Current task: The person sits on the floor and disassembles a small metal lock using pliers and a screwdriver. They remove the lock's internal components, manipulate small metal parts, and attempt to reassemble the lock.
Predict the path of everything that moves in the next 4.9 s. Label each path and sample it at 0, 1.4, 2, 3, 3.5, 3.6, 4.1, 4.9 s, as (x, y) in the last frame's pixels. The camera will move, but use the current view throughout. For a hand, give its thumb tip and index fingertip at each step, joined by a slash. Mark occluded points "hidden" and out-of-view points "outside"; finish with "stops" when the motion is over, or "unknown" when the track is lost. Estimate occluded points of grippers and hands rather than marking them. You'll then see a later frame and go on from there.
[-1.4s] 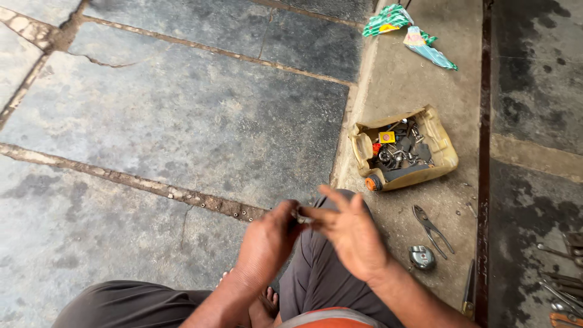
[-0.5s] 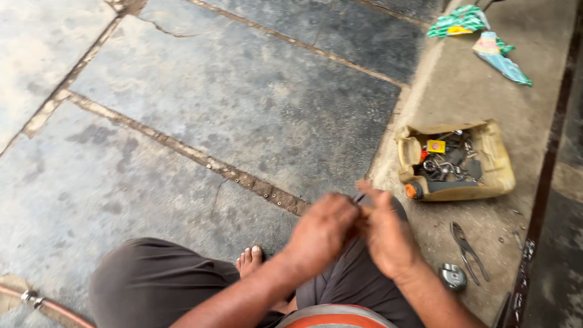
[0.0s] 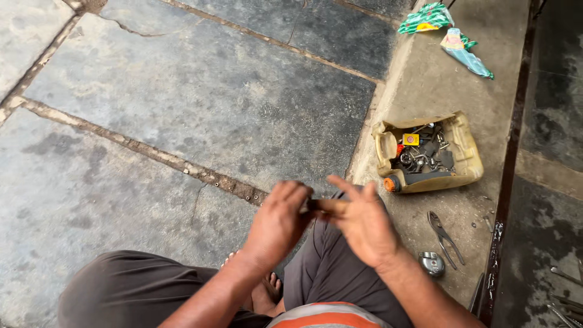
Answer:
small brass-coloured bolt: (311, 206) (332, 252) (333, 251) (333, 251) (323, 247) (324, 251) hidden hidden
left hand: (318, 216)/(315, 194) (319, 244)/(320, 235) (329, 252)/(332, 242) (326, 241)/(328, 239) (322, 242)/(324, 244) (320, 242)/(322, 246) (304, 237)/(303, 245) (219, 209)/(214, 205)
right hand: (375, 183)/(333, 180) (335, 257)/(339, 248) (337, 256)/(341, 249) (333, 257)/(335, 251) (330, 257)/(333, 252) (331, 260)/(335, 256) (461, 239)/(462, 234) (277, 184)/(273, 176)

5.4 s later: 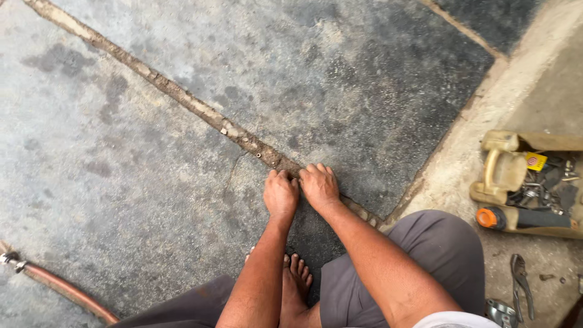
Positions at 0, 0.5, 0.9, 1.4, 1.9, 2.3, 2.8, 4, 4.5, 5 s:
small silver bolt: hidden hidden hidden hidden hidden hidden hidden (490, 307) (482, 283) (480, 283)
left hand: (293, 181)/(288, 178) (252, 158)/(250, 156) (250, 156)/(249, 156) (289, 163)/(285, 164) (422, 241)/(434, 221) (380, 224)/(382, 206) (359, 234)/(359, 219) outside/(510, 314) (481, 291)/(477, 283) (479, 290)/(475, 284)
right hand: (301, 183)/(303, 178) (308, 182)/(303, 182) (307, 192)/(302, 190) (311, 158)/(314, 158) (473, 243)/(463, 253) outside outside (476, 305)/(480, 290) outside (578, 262)/(575, 253)

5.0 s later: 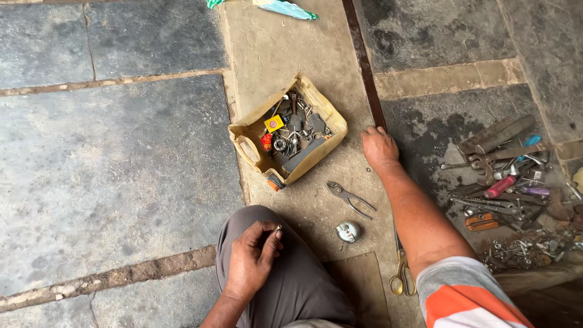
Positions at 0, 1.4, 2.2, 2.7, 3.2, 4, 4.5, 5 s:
small silver bolt: (278, 229) (279, 241) (285, 234) (288, 237) (295, 245) (292, 247) (274, 246) (269, 233)
left hand: (278, 235)/(278, 231) (277, 242)/(277, 235) (282, 244)/(284, 235) (284, 246)/(283, 239) (291, 254)/(287, 248) (289, 256)/(287, 250) (271, 250)/(269, 244) (265, 240)/(271, 226)
right hand: (368, 139)/(364, 135) (284, 242)/(285, 235) (302, 228)/(296, 218) (298, 235)/(294, 227) (302, 228)/(302, 233) (293, 238)/(288, 229) (294, 235)/(293, 226) (401, 203)/(401, 196)

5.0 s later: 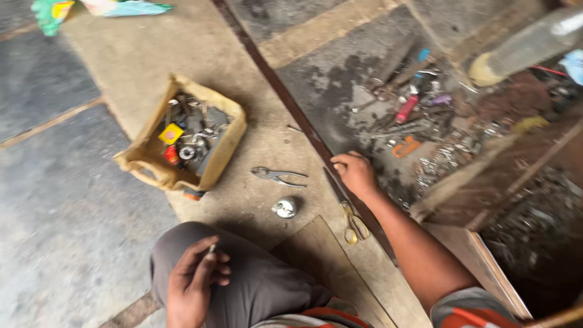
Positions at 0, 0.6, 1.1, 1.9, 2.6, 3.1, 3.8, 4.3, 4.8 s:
yellow cut-open plastic can of parts: (184, 138) (184, 138) (184, 138) (184, 138) (184, 138) (184, 138) (184, 138) (198, 148) (211, 138)
small silver bolt: (212, 249) (211, 256) (198, 256) (215, 249) hidden hidden hidden hidden hidden
left hand: (210, 257)/(213, 241) (210, 259)/(211, 251) (199, 260)/(206, 245) (216, 255)/(217, 238) (204, 248)/(213, 238) (211, 256)/(215, 242) (241, 258)/(232, 235) (208, 262)/(209, 256) (206, 263)/(207, 257)
right hand: (335, 164)/(333, 158) (303, 153)/(298, 150) (430, 164)/(430, 163) (282, 147)/(282, 141) (288, 219)/(280, 187) (275, 220)/(276, 202) (260, 212)/(254, 217) (206, 208)/(213, 187) (227, 168)/(237, 160)

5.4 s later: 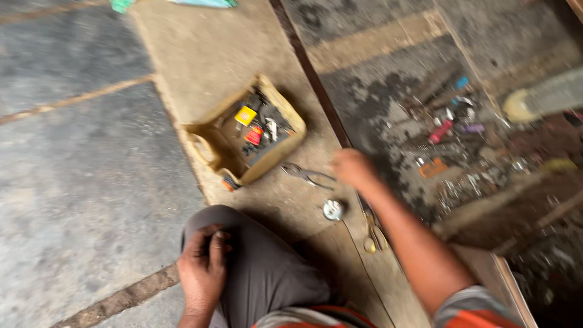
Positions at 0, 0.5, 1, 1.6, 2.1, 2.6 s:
yellow cut-open plastic can of parts: (246, 133) (246, 133) (246, 133) (257, 141) (314, 80) (319, 71)
brass-handled scissors: (369, 219) (360, 176) (277, 115) (323, 58) stops
left hand: (219, 235)/(221, 229) (213, 246)/(217, 241) (221, 307)/(220, 291) (225, 301)/(222, 284) (216, 302)/(214, 284) (221, 296)/(216, 278)
right hand: (325, 172)/(334, 171) (354, 181)/(363, 172) (271, 118)/(273, 117) (278, 173)/(281, 157) (325, 114)/(335, 100) (322, 156)/(318, 152)

